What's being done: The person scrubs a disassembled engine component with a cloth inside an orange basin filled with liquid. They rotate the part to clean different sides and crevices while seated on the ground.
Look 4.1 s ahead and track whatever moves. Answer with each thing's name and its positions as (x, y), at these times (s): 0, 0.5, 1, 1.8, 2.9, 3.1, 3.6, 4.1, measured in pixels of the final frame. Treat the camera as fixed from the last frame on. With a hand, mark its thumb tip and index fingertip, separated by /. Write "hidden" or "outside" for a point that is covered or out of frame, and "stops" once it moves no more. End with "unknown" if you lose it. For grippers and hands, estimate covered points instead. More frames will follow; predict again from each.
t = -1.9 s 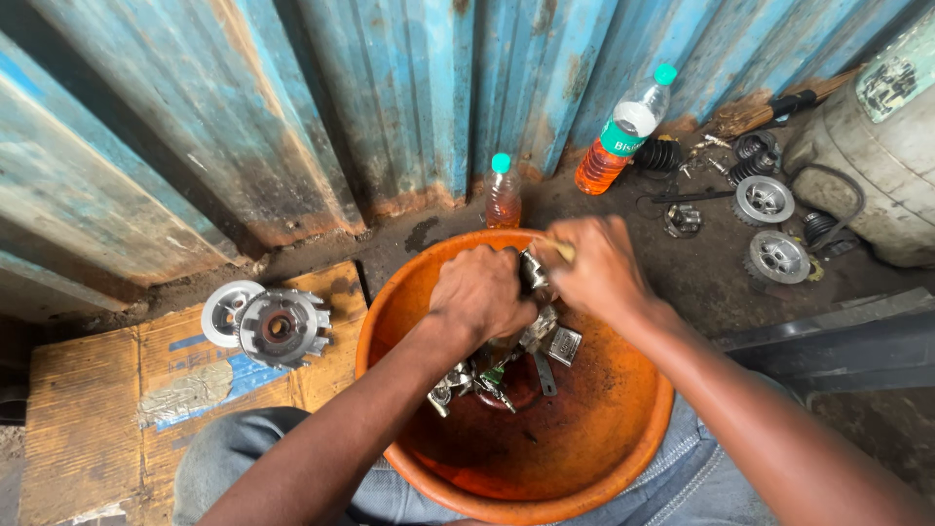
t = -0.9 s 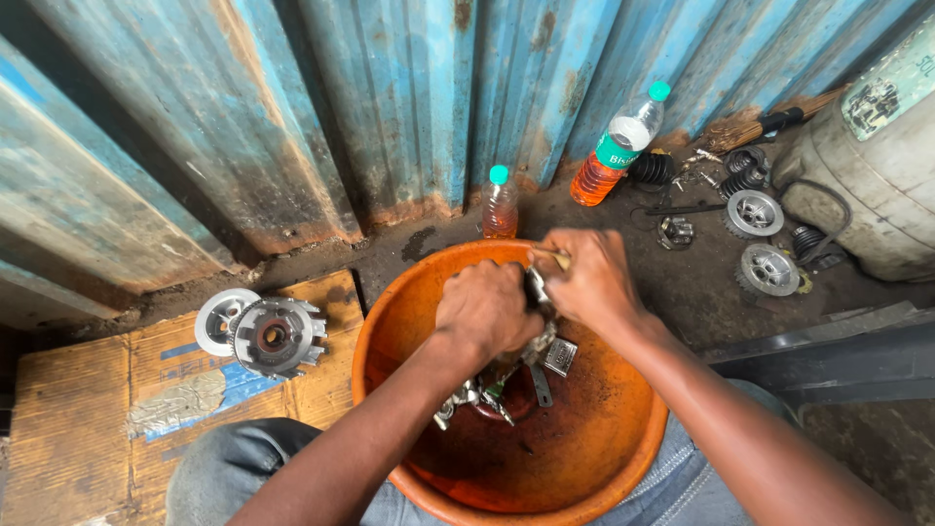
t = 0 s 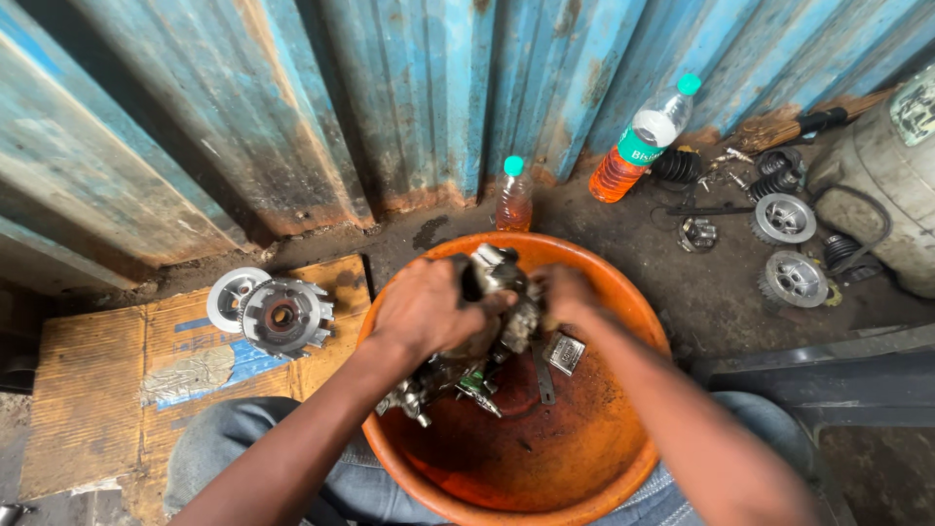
metal engine cylinder head: (467, 333) (466, 344) (468, 342) (463, 352) (488, 356) (488, 360) stops
tan scrap of scrubbing cloth: (570, 282) (570, 287) (571, 291) (449, 260) (462, 264) (480, 262) (471, 286) hidden
left hand: (511, 299)/(460, 295) (502, 296)/(447, 300) (505, 292)/(454, 295) (499, 299)/(466, 294) (524, 312)/(499, 293) (525, 317)/(500, 300) (527, 315)/(504, 296) (528, 314)/(506, 293)
right hand: (546, 321)/(531, 283) (516, 325)/(515, 320) (568, 287)/(561, 273) (507, 257)/(504, 239) (530, 255)/(532, 248) (547, 255)/(546, 249) (543, 270)/(550, 261) (540, 265)/(546, 257)

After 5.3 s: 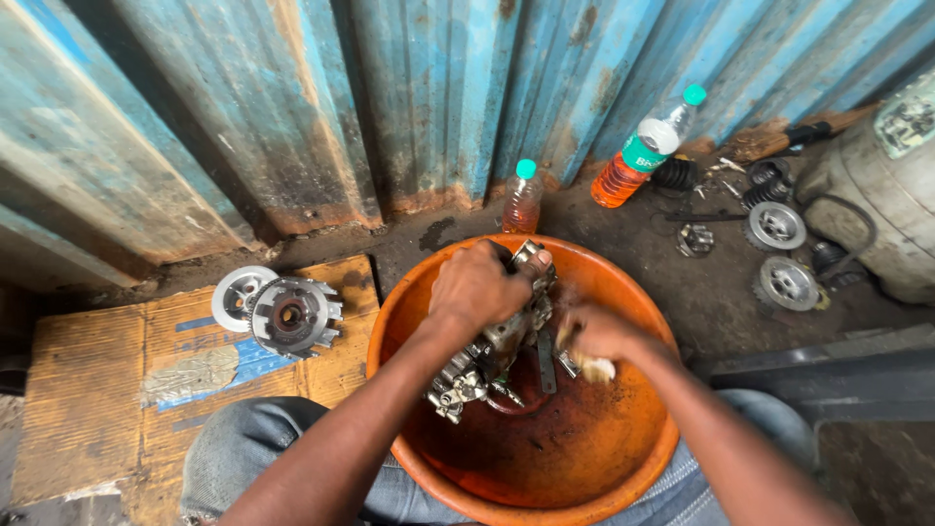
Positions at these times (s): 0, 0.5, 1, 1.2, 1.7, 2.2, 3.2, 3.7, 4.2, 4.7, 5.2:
metal engine cylinder head: (497, 336) (491, 330) (482, 347) (480, 352) (498, 357) (505, 359) (510, 361) (514, 364) (509, 363) (502, 354) (501, 355)
tan scrap of scrubbing cloth: (595, 367) (559, 411) stops
grey patterned sandpaper square: (568, 362) (571, 347) (574, 334) (575, 332) (578, 327) hidden hidden (535, 250) (525, 313) (522, 318) (520, 322)
left hand: (547, 264)/(492, 280) (513, 276)/(506, 276) (491, 271)/(488, 287) (475, 269)/(489, 291) (486, 276)/(493, 299) (454, 235)/(477, 270) (465, 238)/(489, 277) (478, 237)/(492, 278) (466, 232)/(484, 273) (448, 232)/(526, 283) (441, 237)/(529, 282)
right hand: (577, 351)/(563, 340) (555, 361)/(556, 316) (564, 332)/(543, 300) (535, 307)/(520, 292) (585, 328)/(563, 303) (519, 292)/(520, 275) (525, 283)/(525, 273) (536, 260)/(542, 248) (527, 320)/(531, 298) stops

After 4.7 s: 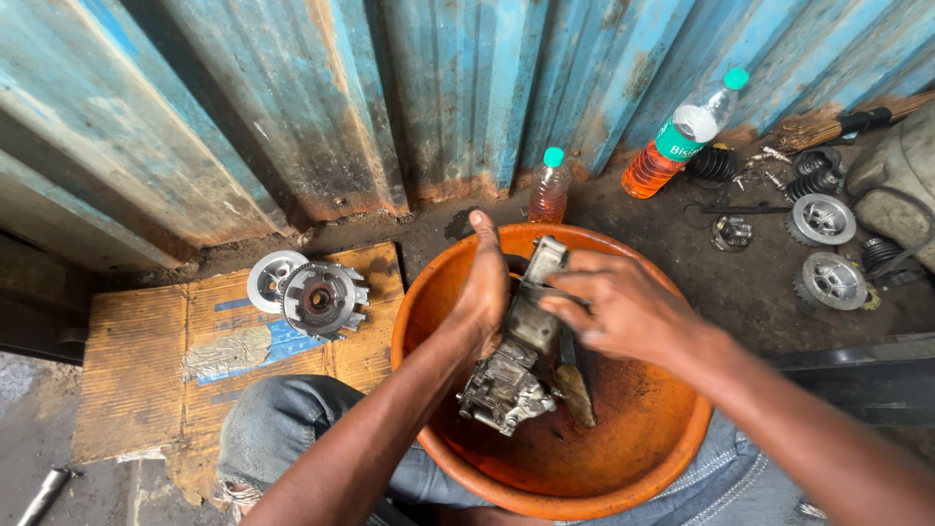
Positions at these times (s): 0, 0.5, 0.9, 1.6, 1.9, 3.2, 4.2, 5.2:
grey patterned sandpaper square: (554, 292) (547, 293) (551, 287) (558, 344) (546, 328) hidden hidden (567, 338)
left hand: (473, 217)/(549, 271) (466, 222)/(552, 269) (461, 221)/(530, 269) (474, 215)/(507, 262) (476, 219)/(535, 271) (538, 261)/(553, 289) (543, 260)/(556, 284) (546, 257)/(556, 274)
right hand: (548, 307)/(548, 284) (550, 307)/(548, 285) (544, 302)/(544, 288) (554, 353)/(552, 330) (530, 338)/(533, 314) (560, 349)/(520, 331) (594, 351)/(551, 332) (595, 339)/(555, 328)

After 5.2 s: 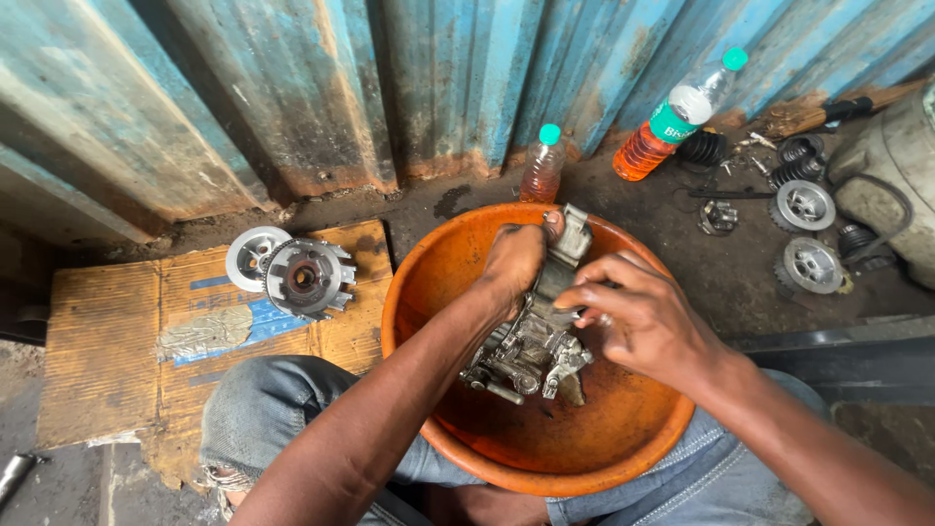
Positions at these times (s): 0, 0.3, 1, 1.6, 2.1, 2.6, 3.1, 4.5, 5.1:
metal engine cylinder head: (538, 314) (535, 318) (520, 310) (475, 314) (495, 316) (543, 298) (547, 317) (537, 306) (539, 306)
grey patterned sandpaper square: (570, 311) (568, 314) (565, 319) (527, 253) (547, 274) (587, 316) (583, 289) (574, 289) (604, 288)
left hand: (546, 230)/(555, 249) (541, 230)/(558, 250) (538, 213)/(551, 246) (467, 230)/(492, 261) (481, 252)/(500, 271) (526, 233)/(534, 248) (513, 225)/(536, 245) (539, 233)/(510, 213) (543, 236)/(514, 218)
right hand: (598, 313)/(559, 301) (590, 314)/(547, 299) (612, 323)/(566, 301) (540, 267)/(524, 253) (549, 308)/(543, 298) (605, 326)/(581, 310) (587, 303)/(575, 287) (617, 306)/(579, 276) (623, 305)/(588, 276)

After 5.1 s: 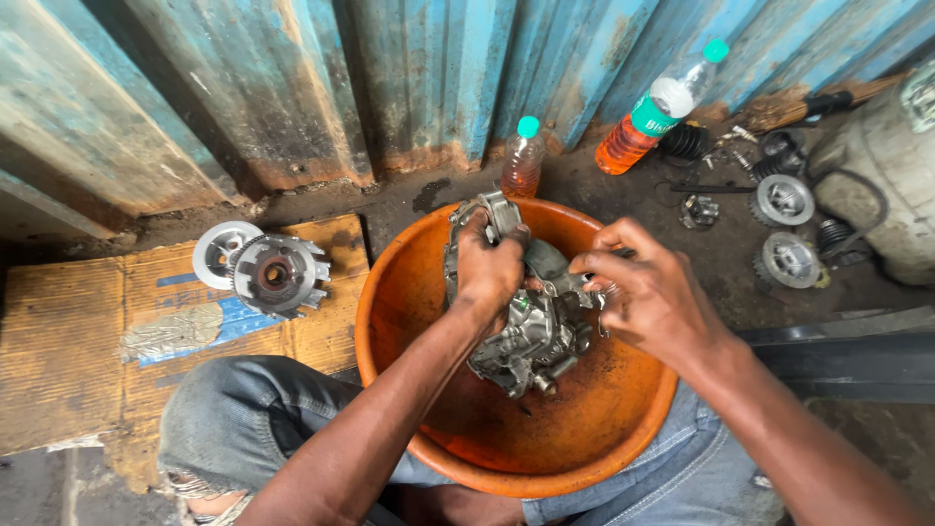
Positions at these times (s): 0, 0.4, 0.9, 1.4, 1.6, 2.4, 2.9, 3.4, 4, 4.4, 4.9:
metal engine cylinder head: (519, 304) (522, 301) (520, 306) (520, 310) (519, 310) (512, 314) (478, 307) (465, 302) (460, 292) (482, 287) (487, 283)
grey patterned sandpaper square: (583, 286) (556, 285) (545, 279) (538, 289) (540, 287) (543, 303) (515, 318) (505, 304) (504, 295) (522, 282) (549, 257)
left hand: (522, 233)/(493, 213) (531, 224)/(527, 207) (524, 242)/(500, 221) (529, 245)/(514, 226) (526, 243)/(529, 226) (520, 249)/(517, 239) (469, 253)/(456, 220) (468, 232)/(445, 211) (456, 224)/(432, 206) (462, 197)/(442, 199) (470, 205)/(453, 204)
right hand: (603, 303)/(567, 274) (594, 299)/(555, 271) (594, 286)/(549, 269) (586, 305)/(537, 284) (596, 286)/(543, 274) (596, 305)/(543, 288) (553, 323)/(510, 306) (548, 303)/(504, 289) (532, 297)/(495, 287) (519, 297)/(521, 269) (545, 269)/(554, 242)

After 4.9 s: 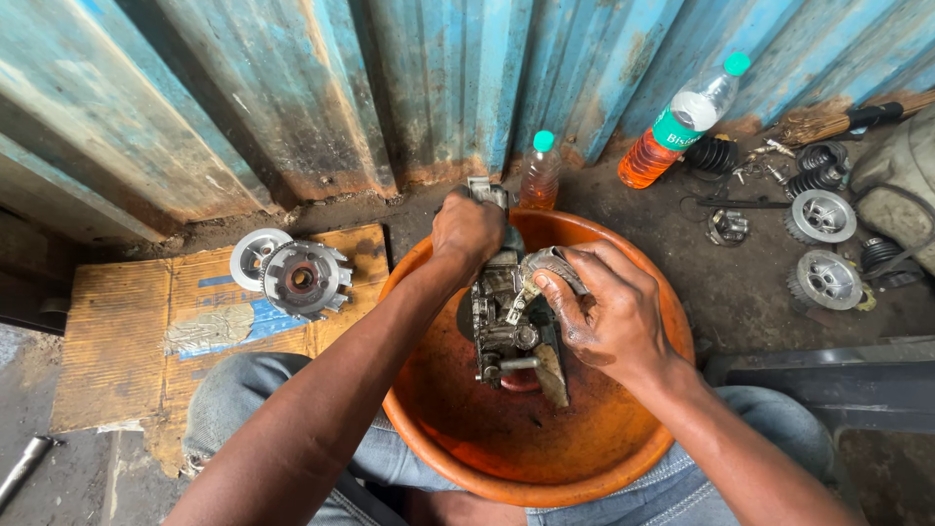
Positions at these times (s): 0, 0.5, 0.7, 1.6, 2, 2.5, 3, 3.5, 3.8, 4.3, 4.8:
metal engine cylinder head: (500, 292) (501, 292) (501, 290) (499, 289) (503, 289) (497, 293) (475, 296) (466, 295) (461, 291) (460, 299) (458, 300)
grey patterned sandpaper square: (551, 266) (527, 268) (524, 275) (513, 286) (527, 268) (547, 266) (503, 292) (501, 275) (543, 282) (544, 295) (544, 305)
left hand: (483, 216)/(469, 215) (488, 210)/(468, 211) (492, 206)/(472, 208) (491, 208)/(475, 208) (496, 209)/(488, 209) (505, 215)/(484, 207) (488, 222)/(479, 205) (477, 223)/(467, 213) (468, 224)/(452, 214) (461, 237)/(440, 273) (449, 233)/(417, 260)
right hand: (546, 278)/(556, 251) (530, 293)/(531, 270) (528, 299)/(530, 273) (528, 315)/(519, 288) (531, 290)/(532, 261) (533, 284)/(540, 260) (540, 297)/(499, 275) (538, 288)/(496, 269) (566, 299)/(538, 269) (529, 299)/(530, 294) (560, 310)/(548, 300)

